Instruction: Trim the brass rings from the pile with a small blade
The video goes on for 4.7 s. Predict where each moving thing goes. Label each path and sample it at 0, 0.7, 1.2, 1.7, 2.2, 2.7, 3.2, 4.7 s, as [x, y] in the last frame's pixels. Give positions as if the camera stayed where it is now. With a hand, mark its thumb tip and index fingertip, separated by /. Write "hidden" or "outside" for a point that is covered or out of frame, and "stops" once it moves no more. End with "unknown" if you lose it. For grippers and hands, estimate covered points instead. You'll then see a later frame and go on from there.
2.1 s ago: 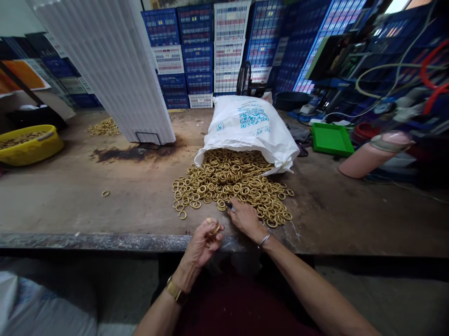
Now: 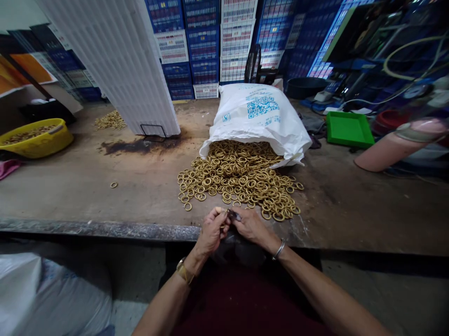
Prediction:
small trimming blade: [234, 216] [234, 218] [240, 205] [240, 208] [240, 208] [237, 204] [236, 203] [233, 220]
brass ring: [228, 214] [228, 216] [228, 214] [226, 214] [226, 213] [225, 215] [226, 216] [222, 220]
left hand: [226, 212]/[225, 217] [226, 214]/[226, 221] [224, 212]/[224, 218] [223, 214]/[219, 217] [223, 212]/[223, 217] [224, 214]/[225, 217] [225, 217]/[226, 221] [221, 219]/[221, 224]
right hand: [233, 217]/[232, 221] [234, 220]/[231, 224] [230, 208]/[231, 216] [229, 210]/[232, 215] [228, 212]/[232, 217] [226, 208]/[226, 213] [227, 207]/[231, 213] [231, 222]/[231, 227]

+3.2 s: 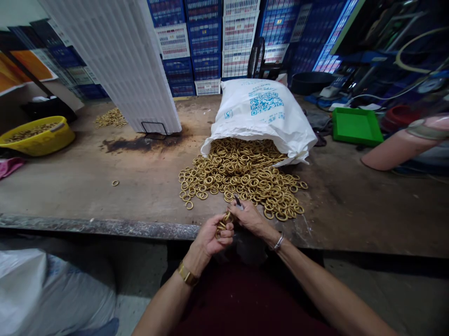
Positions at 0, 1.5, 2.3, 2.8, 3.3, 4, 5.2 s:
small trimming blade: [239, 203] [235, 219] [237, 207] [231, 196] [240, 199] [247, 203] [235, 217]
small bunch of brass rings: [221, 227] [218, 231] [223, 234] [232, 262] hidden hidden hidden
brass ring: hidden hidden hidden hidden [230, 206] [231, 210] [230, 216]
left hand: [227, 216]/[228, 220] [223, 218]/[223, 223] [228, 222]/[229, 228] [231, 264]/[232, 258] [237, 248]/[236, 246] [231, 212]/[230, 212] [229, 212]/[230, 217]
right hand: [229, 206]/[233, 212] [233, 221]/[233, 226] [239, 210]/[235, 208] [230, 199]/[232, 196] [235, 201]/[234, 201] [236, 209]/[236, 210] [238, 220]/[234, 223]

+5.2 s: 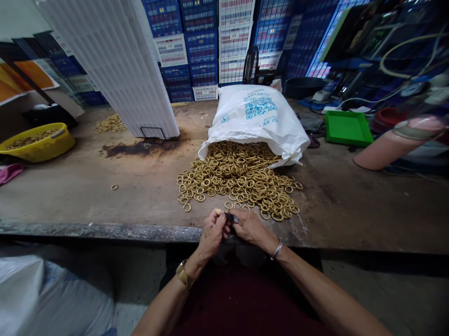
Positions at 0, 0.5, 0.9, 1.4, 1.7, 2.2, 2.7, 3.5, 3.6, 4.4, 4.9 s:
small trimming blade: [232, 218] [229, 216] [234, 205] [235, 207] [236, 210] [240, 203] [239, 204] [239, 204] [239, 203] [240, 209] [230, 218]
left hand: [225, 213]/[226, 219] [222, 214]/[225, 221] [217, 212]/[220, 218] [221, 214]/[217, 213] [222, 215]/[223, 219] [224, 213]/[224, 214] [223, 214]/[223, 215] [227, 218]/[228, 221] [227, 217]/[229, 220] [221, 213]/[221, 218] [221, 213]/[223, 218]
right hand: [234, 221]/[231, 224] [233, 216]/[229, 217] [225, 210]/[229, 220] [227, 211]/[228, 215] [227, 210]/[226, 213] [228, 206]/[231, 211] [228, 209]/[231, 211] [229, 210]/[231, 214] [228, 211]/[231, 213] [232, 210]/[231, 213] [233, 222]/[228, 225]

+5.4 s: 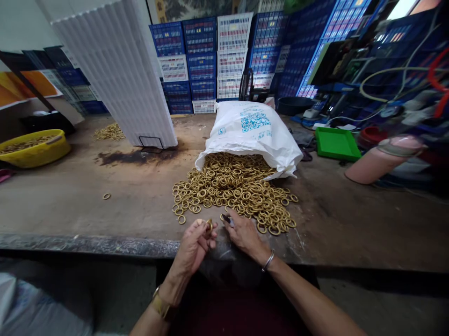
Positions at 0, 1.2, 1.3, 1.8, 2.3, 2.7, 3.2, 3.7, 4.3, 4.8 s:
small trimming blade: [228, 220] [237, 215] [237, 214] [236, 216] [230, 228] [228, 220] [226, 211] [238, 210] [240, 211] [236, 215]
brass ring: [223, 217] [224, 225] [224, 224] [226, 227] [224, 226] [227, 229] [218, 239] hidden hidden hidden
brass ring: hidden hidden hidden hidden hidden hidden hidden [234, 210] [227, 218] [227, 220]
left hand: [207, 224]/[207, 228] [221, 223]/[222, 221] [221, 223]/[221, 223] [226, 226]/[225, 229] [221, 224]/[221, 230] [225, 230]/[224, 240] [215, 232]/[218, 234] [215, 224]/[216, 229] [223, 216]/[221, 222] [229, 222]/[225, 231]
right hand: [226, 222]/[225, 216] [226, 223]/[229, 225] [226, 222]/[230, 224] [226, 220]/[228, 229] [229, 230]/[228, 234] [232, 227]/[228, 224] [232, 213]/[230, 211] [233, 211]/[233, 216] [230, 218]/[233, 220] [228, 219]/[231, 224]

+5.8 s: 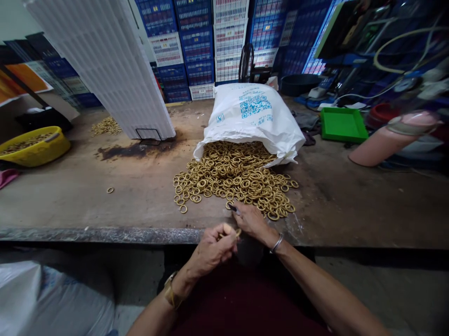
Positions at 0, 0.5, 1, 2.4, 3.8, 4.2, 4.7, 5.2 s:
brass ring: [229, 205] [230, 208] [231, 210] [227, 215] [217, 225] [215, 231] hidden hidden
right hand: [236, 212]/[233, 210] [230, 207]/[233, 203] [233, 209]/[233, 206] [231, 214]/[231, 217] [239, 208]/[242, 203] [242, 213]/[241, 211] [232, 215]/[235, 218] [229, 213]/[230, 216]

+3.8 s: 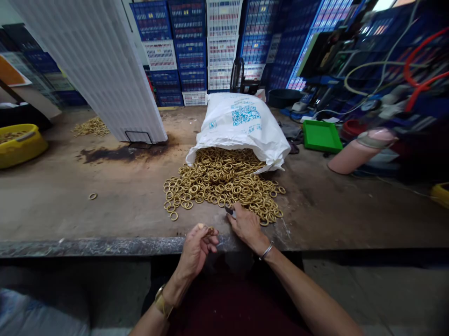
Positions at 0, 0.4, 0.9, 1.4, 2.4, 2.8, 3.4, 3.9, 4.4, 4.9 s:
small trimming blade: [231, 212] [229, 216] [234, 215] [231, 215] [230, 213] [224, 226] [221, 227] [222, 227] [222, 212] [220, 203]
brass ring: [209, 232] [207, 239] hidden hidden hidden hidden hidden hidden hidden [204, 244]
brass ring: hidden hidden [220, 222] [219, 222] [219, 223] [217, 224] [216, 227] [216, 226] [217, 230] [206, 237]
left hand: [209, 226]/[210, 231] [207, 224]/[208, 233] [218, 223]/[219, 223] [216, 222]/[216, 224] [219, 225]/[219, 231] [217, 224]/[217, 230] [215, 224]/[216, 231] [217, 226]/[217, 233] [217, 229]/[219, 237] [206, 223]/[208, 230]
right hand: [230, 215]/[233, 210] [234, 219]/[232, 217] [224, 222]/[226, 225] [220, 220]/[222, 222] [219, 218]/[221, 222] [224, 229]/[221, 232] [225, 230]/[220, 230] [225, 230]/[218, 230] [225, 218]/[223, 214] [224, 204]/[222, 205]

